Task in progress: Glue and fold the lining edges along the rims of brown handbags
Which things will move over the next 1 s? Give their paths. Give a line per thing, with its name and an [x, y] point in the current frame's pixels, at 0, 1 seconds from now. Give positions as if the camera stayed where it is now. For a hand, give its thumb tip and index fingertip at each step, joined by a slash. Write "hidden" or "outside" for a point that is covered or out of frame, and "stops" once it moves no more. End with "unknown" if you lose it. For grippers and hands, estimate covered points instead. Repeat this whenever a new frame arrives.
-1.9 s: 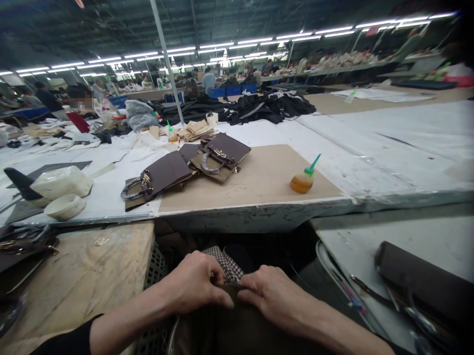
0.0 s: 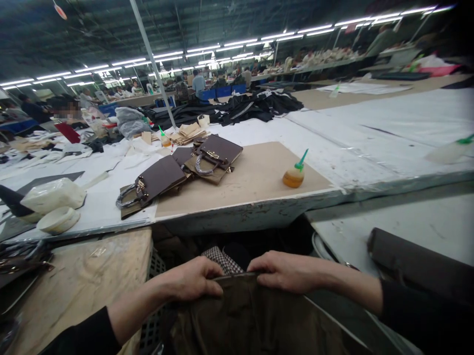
brown handbag with olive lining: [241, 318] [237, 306]
left hand: [223, 296]/[226, 295] [226, 282]/[219, 283]
right hand: [263, 283]/[251, 288] [247, 278]/[250, 290]

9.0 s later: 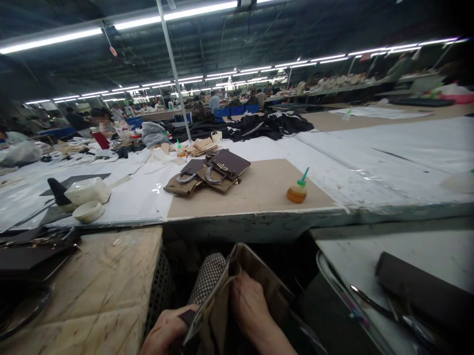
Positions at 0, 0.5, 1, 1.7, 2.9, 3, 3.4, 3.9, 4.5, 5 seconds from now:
brown handbag with olive lining: [232, 310] [222, 310] [202, 305] [203, 309] [206, 319] [206, 320] [207, 318] [206, 313] [208, 306] [200, 310]

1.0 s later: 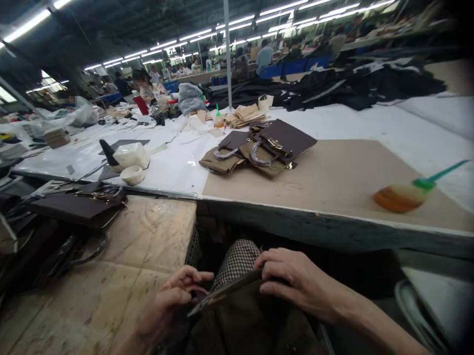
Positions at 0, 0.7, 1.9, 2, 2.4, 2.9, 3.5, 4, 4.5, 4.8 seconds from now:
brown handbag with olive lining: [248, 320] [250, 329] [256, 348] [257, 349] [257, 346] [254, 336] [255, 324] [243, 321] [254, 321] [257, 322]
left hand: [190, 296]/[202, 284] [212, 312]/[217, 313] [215, 318]/[217, 320] [215, 320]/[217, 320] [219, 322]/[218, 322] [217, 309]/[215, 317] [220, 295]/[214, 316] [220, 289]/[213, 284] [230, 285]/[233, 295] [229, 283]/[230, 298]
right hand: [261, 288]/[269, 290] [267, 301]/[273, 304] [280, 314]/[283, 320] [280, 313]/[283, 320] [277, 305]/[283, 314] [266, 283]/[273, 294] [266, 279]/[276, 291] [264, 275]/[272, 284] [262, 279]/[270, 286] [270, 294]/[272, 302]

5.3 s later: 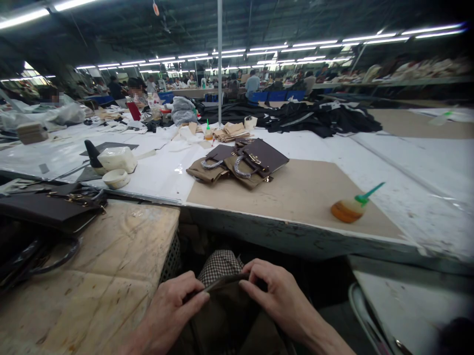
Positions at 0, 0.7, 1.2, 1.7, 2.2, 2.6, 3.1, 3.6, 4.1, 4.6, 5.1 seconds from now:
brown handbag with olive lining: [230, 319] [229, 311] [231, 315] [229, 321] [230, 325] [230, 321] [227, 319] [228, 321] [224, 319] [215, 319] [215, 322]
left hand: [206, 291]/[206, 306] [215, 298]/[233, 276] [230, 284]/[228, 292] [236, 281]/[227, 298] [195, 307]/[196, 299] [189, 300]/[192, 299] [187, 300]/[189, 303] [191, 305]/[202, 299] [185, 303]/[190, 308] [181, 306]/[188, 308] [182, 306]/[189, 311]
right hand: [245, 281]/[254, 293] [244, 272]/[251, 282] [243, 275]/[241, 268] [238, 286]/[233, 280] [235, 278]/[229, 280] [234, 278]/[232, 282] [233, 276]/[232, 281] [232, 274]/[230, 279] [229, 273]/[217, 273] [208, 281]/[204, 285] [206, 284]/[203, 291]

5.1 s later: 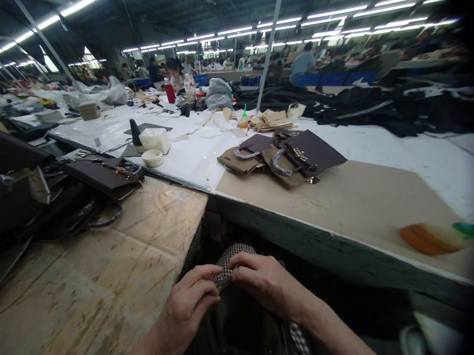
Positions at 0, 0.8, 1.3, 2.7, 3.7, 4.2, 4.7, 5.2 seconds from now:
brown handbag with olive lining: [246, 320] [242, 324] [246, 319] [256, 325] [254, 315] [269, 330] [282, 335] [280, 321]
left hand: [212, 293]/[219, 300] [212, 292]/[217, 297] [216, 288]/[217, 294] [223, 291]/[229, 291] [270, 298]/[267, 274] [263, 300]/[274, 302] [276, 320]/[286, 291] [273, 299]/[273, 289]
right hand: [237, 279]/[234, 285] [237, 288]/[238, 289] [238, 287]/[240, 287] [272, 291]/[251, 286] [269, 309]/[271, 262] outside/[353, 319] [331, 343]/[317, 308] [325, 336]/[318, 329]

